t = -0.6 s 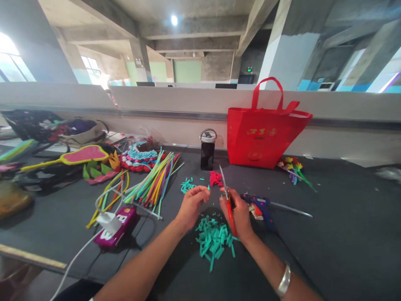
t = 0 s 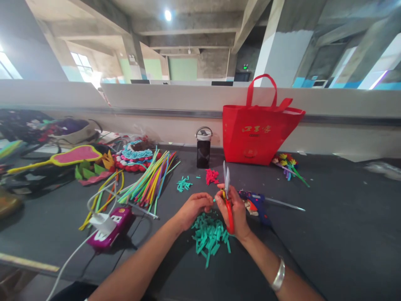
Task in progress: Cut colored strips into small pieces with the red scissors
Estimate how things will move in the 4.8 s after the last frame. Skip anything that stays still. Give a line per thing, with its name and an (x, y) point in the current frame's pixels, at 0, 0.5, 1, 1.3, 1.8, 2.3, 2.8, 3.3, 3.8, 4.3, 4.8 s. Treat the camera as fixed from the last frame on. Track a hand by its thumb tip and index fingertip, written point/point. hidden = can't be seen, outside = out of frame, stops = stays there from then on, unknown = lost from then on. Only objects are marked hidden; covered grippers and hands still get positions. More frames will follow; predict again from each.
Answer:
red-handled scissors: (228, 201) (227, 200) (213, 205) (213, 205) (213, 206) (214, 204) (213, 205) (216, 204) (223, 200) stops
short teal pipe cleaner piece: (214, 200) (214, 199) (202, 186) (202, 187) (202, 186) (200, 183) (201, 186) (201, 184) (187, 178) hidden hidden
left hand: (213, 204)/(213, 206) (216, 203)/(213, 205) (202, 189)/(201, 189) (203, 190)/(202, 191) (202, 190)/(202, 190) (200, 188)/(201, 189) (201, 188)/(203, 189) (201, 188)/(202, 189) (188, 187)/(191, 185) (204, 213)/(211, 215) (206, 217)/(210, 218)
right hand: (220, 197)/(219, 188) (219, 198)/(218, 188) (215, 204)/(212, 191) (216, 206)/(211, 192) (216, 206)/(210, 195) (215, 204)/(212, 194) (217, 206)/(211, 193) (216, 202)/(213, 194) (222, 199)/(220, 193) (222, 200)/(221, 196) (217, 200)/(216, 194)

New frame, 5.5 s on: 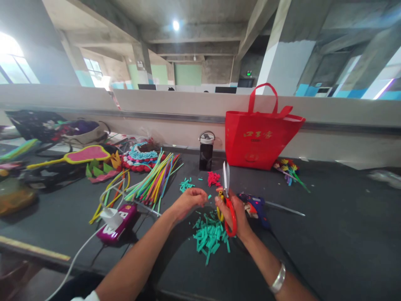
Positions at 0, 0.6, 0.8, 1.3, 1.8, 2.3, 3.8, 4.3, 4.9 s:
red-handled scissors: (227, 201) (213, 208) (213, 208) (214, 208) (213, 208) (214, 208) (227, 201) stops
short teal pipe cleaner piece: (209, 196) (200, 185) (201, 185) (203, 185) (203, 185) (204, 185) (210, 194) (213, 202) (216, 198)
left hand: (206, 202)/(208, 202) (202, 187)/(202, 189) (203, 189)/(202, 190) (204, 190)/(203, 192) (204, 191)/(203, 192) (204, 190)/(203, 192) (211, 198)/(210, 199) (212, 205)/(213, 206) (214, 201)/(215, 200)
right hand: (218, 198)/(218, 192) (217, 208)/(210, 193) (216, 208)/(210, 195) (216, 208)/(211, 196) (216, 208)/(211, 197) (216, 209)/(210, 198) (219, 200)/(219, 190) (219, 201)/(218, 192) (223, 197)/(222, 187)

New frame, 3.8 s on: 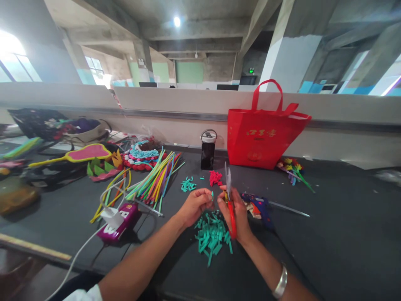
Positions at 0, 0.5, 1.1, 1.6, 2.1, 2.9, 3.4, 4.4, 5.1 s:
red-handled scissors: (229, 201) (232, 202) (232, 200) (226, 205) (216, 206) (217, 207) (216, 207) (222, 203) (230, 201)
short teal pipe cleaner piece: (212, 194) (215, 202) (219, 198) (210, 188) (208, 186) (207, 187) (207, 186) (205, 183) (217, 199)
left hand: (213, 198)/(212, 199) (214, 205)/(215, 206) (216, 201)/(217, 200) (210, 193)/(209, 192) (208, 190)/(207, 191) (206, 189)/(207, 189) (207, 189)/(207, 190) (205, 187)/(205, 189) (216, 201)/(216, 202)
right hand: (221, 200)/(221, 190) (221, 201)/(220, 192) (226, 197)/(224, 187) (222, 200)/(222, 188) (220, 207)/(215, 193) (219, 206)/(215, 194) (219, 206)/(214, 195) (221, 201)/(219, 191) (222, 198)/(223, 189)

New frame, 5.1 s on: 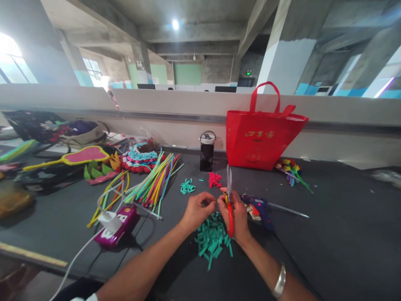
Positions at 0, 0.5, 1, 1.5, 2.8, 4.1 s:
red-handled scissors: (229, 202) (231, 202) (220, 205) (216, 208) (226, 202) (224, 203)
short teal pipe cleaner piece: (216, 201) (216, 203) (206, 186) (205, 189) stops
left hand: (216, 203)/(216, 203) (216, 205)/(215, 206) (206, 190)/(206, 190) (207, 192)/(208, 191) stops

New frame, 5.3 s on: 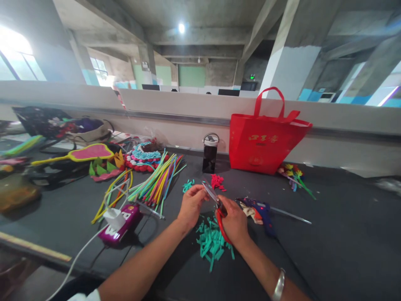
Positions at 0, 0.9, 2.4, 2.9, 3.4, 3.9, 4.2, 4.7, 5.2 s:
red-handled scissors: (218, 208) (226, 204) (230, 203) (233, 203) (232, 203) (235, 202) (231, 203) (230, 203) (236, 203)
short teal pipe cleaner piece: (206, 188) (194, 181) hidden hidden hidden hidden hidden hidden hidden
short teal pipe cleaner piece: hidden hidden hidden (219, 207) (220, 208) (222, 207) (221, 206) (220, 208) (215, 198)
left hand: (208, 191)/(207, 191) (195, 187)/(195, 186) (216, 209)/(216, 209) (215, 211)/(216, 209) (220, 211)/(219, 210) (219, 219)/(216, 221) (219, 211)/(219, 209) (218, 210)/(218, 209) (213, 204)/(213, 204)
right hand: (221, 210)/(217, 198) (224, 203)/(222, 196) (224, 201)/(223, 193) (225, 203)/(222, 194) (225, 203)/(223, 194) (227, 203)/(225, 194) (224, 205)/(221, 196) (225, 205)/(221, 195) (229, 202)/(227, 194)

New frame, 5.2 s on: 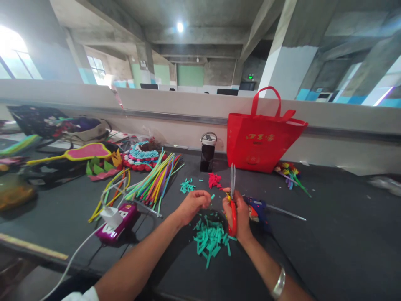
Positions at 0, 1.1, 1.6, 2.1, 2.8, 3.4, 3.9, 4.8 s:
red-handled scissors: (232, 201) (214, 210) (215, 210) (228, 205) (229, 204) (222, 207) (215, 210) (215, 209)
short teal pipe cleaner piece: (212, 196) (208, 192) (209, 193) (213, 195) (216, 204) (210, 189) stops
left hand: (210, 202)/(210, 203) (208, 193)/(207, 194) (208, 194)/(207, 194) (212, 199)/(210, 202) (213, 202)/(214, 202) (210, 195)/(209, 194) (208, 192)/(207, 193) (208, 192)/(207, 192)
right hand: (226, 200)/(224, 192) (217, 210)/(213, 196) (216, 210)/(212, 196) (221, 202)/(222, 190) (223, 202)/(222, 192) (217, 204)/(219, 192) (218, 210)/(214, 195) (217, 209)/(212, 198)

